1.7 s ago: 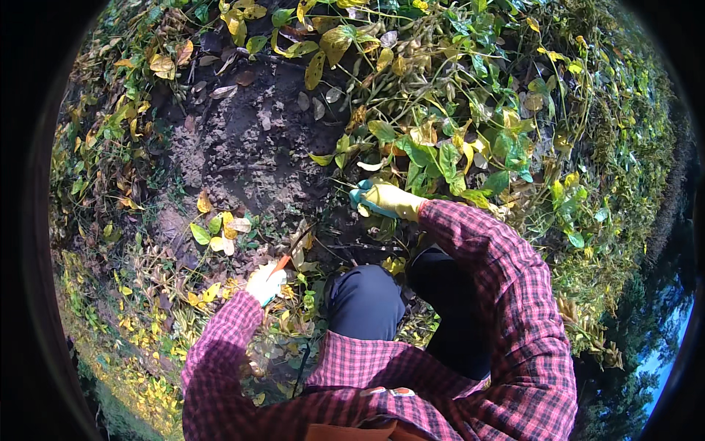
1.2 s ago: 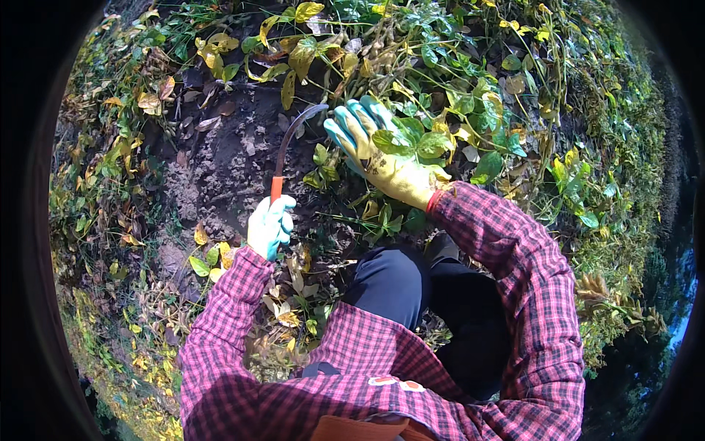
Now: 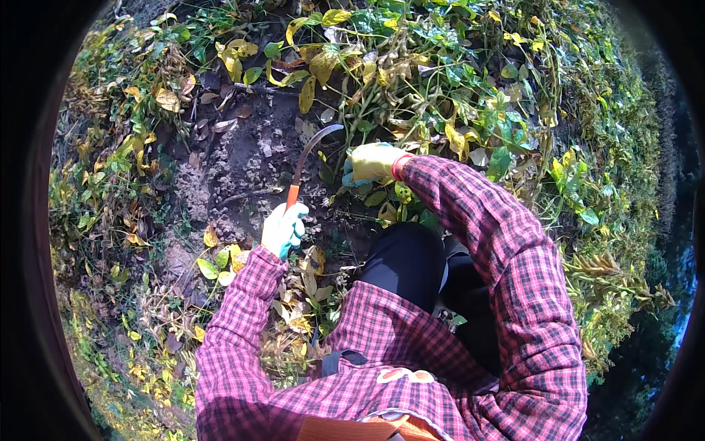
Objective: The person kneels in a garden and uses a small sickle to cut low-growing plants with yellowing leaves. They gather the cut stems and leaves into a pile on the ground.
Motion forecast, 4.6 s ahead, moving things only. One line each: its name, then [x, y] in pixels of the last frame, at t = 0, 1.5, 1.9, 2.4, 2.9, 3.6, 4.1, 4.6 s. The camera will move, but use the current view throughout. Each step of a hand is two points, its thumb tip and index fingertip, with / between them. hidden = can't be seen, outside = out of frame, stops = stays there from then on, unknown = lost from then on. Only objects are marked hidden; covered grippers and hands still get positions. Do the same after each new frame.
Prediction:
sickle with orange handle: [295, 183] [322, 177] [308, 192] [340, 192] [318, 222] [384, 178] [349, 232] [360, 157]
left hand: [299, 208]/[304, 212] [314, 203]/[315, 201] [303, 218]/[306, 214] [339, 214]/[344, 215] [319, 241]/[334, 243] [374, 199]/[373, 199] [341, 250]/[343, 250] [353, 182]/[351, 174]
right hand: [350, 179]/[353, 171] [465, 107]/[471, 106] [426, 215]/[427, 207] [411, 148]/[405, 131] [439, 116]/[442, 115] [413, 162]/[418, 173] [476, 153]/[481, 155] [414, 185]/[399, 169]

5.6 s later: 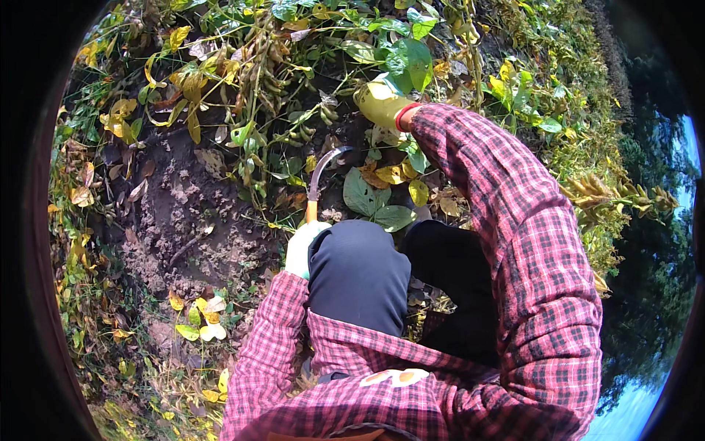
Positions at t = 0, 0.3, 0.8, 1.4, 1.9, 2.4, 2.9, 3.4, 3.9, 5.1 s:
sickle with orange handle: [313, 196] [283, 186] [290, 175] [321, 148] [322, 147] [311, 168] [314, 160] [346, 195] [362, 99] [428, 152]
left hand: [319, 220]/[324, 220] [292, 214]/[297, 213] [292, 205]/[297, 207] [320, 184]/[324, 184] [311, 186]/[316, 194] [304, 199]/[312, 204] [309, 188]/[319, 190] [334, 217]/[331, 220] [355, 126]/[366, 135] [419, 165]/[434, 183]
right hand: [369, 114]/[370, 107] [366, 219]/[370, 212] [370, 87]/[352, 82] [420, 111]/[421, 103] [425, 73]/[432, 69] [439, 171]/[420, 130] [388, 138]/[396, 152] [421, 46]/[428, 12] [413, 132]/[414, 123] [466, 68]/[467, 57]

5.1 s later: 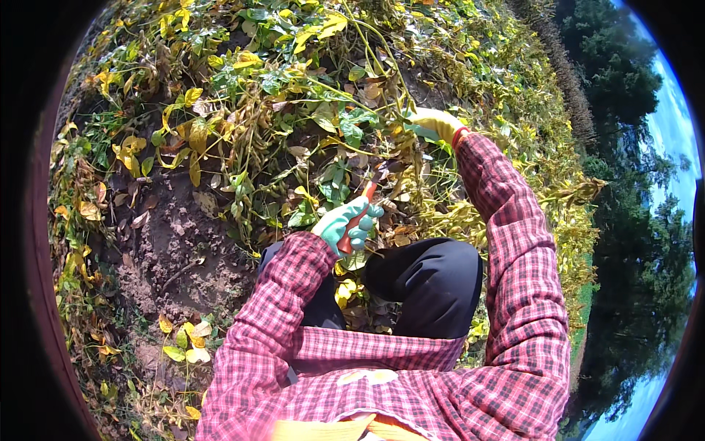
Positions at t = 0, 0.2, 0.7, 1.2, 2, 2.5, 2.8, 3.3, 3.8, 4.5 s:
sickle with orange handle: [369, 190] [367, 193] [362, 191] [362, 182] [356, 176] [344, 170] [219, 174] [254, 212] [241, 210] [273, 173]
left hand: [363, 199]/[376, 213] [362, 199]/[378, 213] [355, 203]/[370, 216] [355, 200]/[368, 210] [343, 199]/[361, 213] [337, 190]/[354, 196] [237, 202]/[248, 193] [258, 239]/[266, 239] [243, 236]/[255, 238] [284, 197]/[288, 200]
right hand: [401, 124]/[403, 115] [377, 153]/[381, 152] [397, 113]/[399, 111] [365, 66]/[353, 71] [432, 74]/[440, 68] [381, 140]/[371, 122] [422, 182]/[427, 178] [292, 111]/[297, 81] [348, 124]/[345, 118] [317, 130]/[324, 118]

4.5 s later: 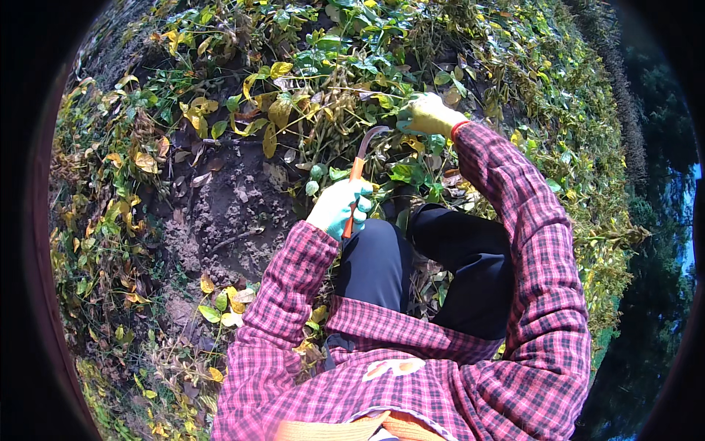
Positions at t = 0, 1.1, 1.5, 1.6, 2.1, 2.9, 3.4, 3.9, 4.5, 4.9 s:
sickle with orange handle: [359, 161] [264, 230] [268, 218] [278, 200] [283, 227] [283, 194] [291, 148] [296, 170] [305, 172] [292, 160]
handful of yellow leaves: [278, 117] [264, 118] [283, 99] [314, 70] [331, 51] [213, 277] stops
left hand: [366, 186]/[369, 190] [278, 239]/[287, 236] [279, 234]/[289, 228] [286, 221]/[298, 213] [288, 250]/[304, 240] [292, 210]/[303, 205] [297, 160]/[307, 162] [302, 194]/[315, 188] [307, 196]/[321, 192] [301, 185]/[315, 178]
right hand: [401, 127]/[408, 116] [293, 161]/[280, 133] [311, 114]/[312, 118] [324, 94]/[325, 100] [332, 59]/[328, 65] [314, 149]/[303, 131] [344, 33]/[339, 42] [301, 92]/[308, 77] [319, 130]/[312, 117] [331, 71]/[332, 72]

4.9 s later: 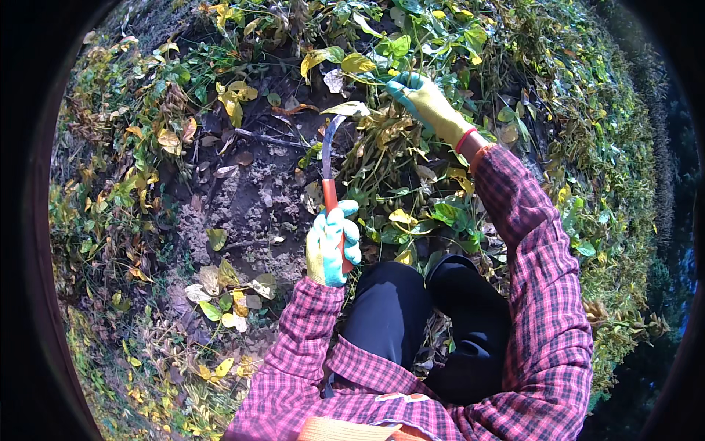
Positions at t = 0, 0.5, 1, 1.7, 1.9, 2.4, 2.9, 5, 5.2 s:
sickle with orange handle: [328, 181] [348, 188] [355, 178] [343, 222] [295, 226] [339, 256] [327, 186] [278, 246] [272, 250]
soybean stalks with pods: [386, 141] [386, 141] [386, 141] [386, 141] [386, 141] [386, 141] [386, 141] [427, 162] [422, 159]
left hand: [334, 214]/[351, 206] [346, 224]/[367, 219] [358, 213]/[367, 210] [345, 249]/[348, 240] [308, 258]/[313, 244] [334, 271]/[341, 261] [328, 213]/[339, 212] [264, 273]/[280, 281] [258, 279]/[278, 284]
right hand: [390, 83]/[391, 84] [409, 70]/[410, 80] [437, 46]/[427, 58] [468, 53]/[459, 65] [477, 62]/[467, 73] [505, 57]/[492, 65] [420, 188]/[402, 168] [462, 134]/[441, 122] [456, 127]/[435, 115]

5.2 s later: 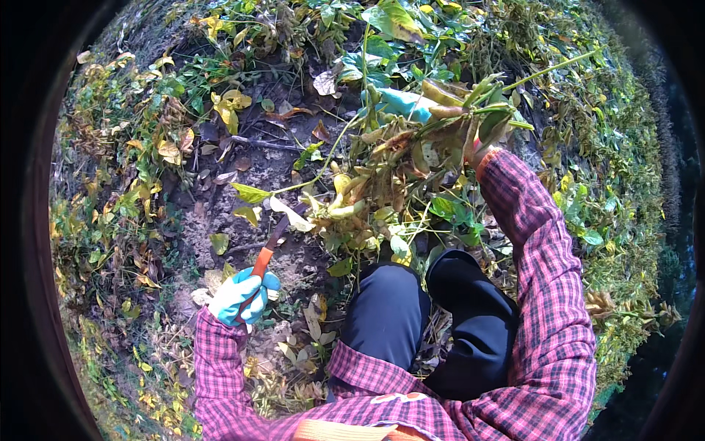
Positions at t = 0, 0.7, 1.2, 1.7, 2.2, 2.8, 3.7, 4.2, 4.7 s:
sickle with orange handle: [267, 250] [273, 252] [272, 253] [276, 258] [281, 226] [389, 169] [377, 199] [325, 211] [354, 179]
soybean stalks with pods: [405, 152] [414, 175] [409, 175] [407, 219] [406, 141] [406, 116] [381, 115] stops
left hand: [253, 279]/[274, 284] [260, 279]/[277, 286] [261, 280]/[277, 288] [262, 282]/[278, 291] [269, 250]/[285, 257] [387, 199]/[393, 204] [365, 223]/[358, 211] [315, 237]/[312, 225] [342, 204]/[335, 196]
right hand: [441, 117]/[421, 107] [391, 112]/[375, 120] [393, 129]/[380, 145] [420, 160]/[416, 170] [469, 90]/[449, 90] [444, 106]/[445, 98] [515, 135]/[524, 144] [408, 129]/[419, 91] [403, 161]/[405, 159]

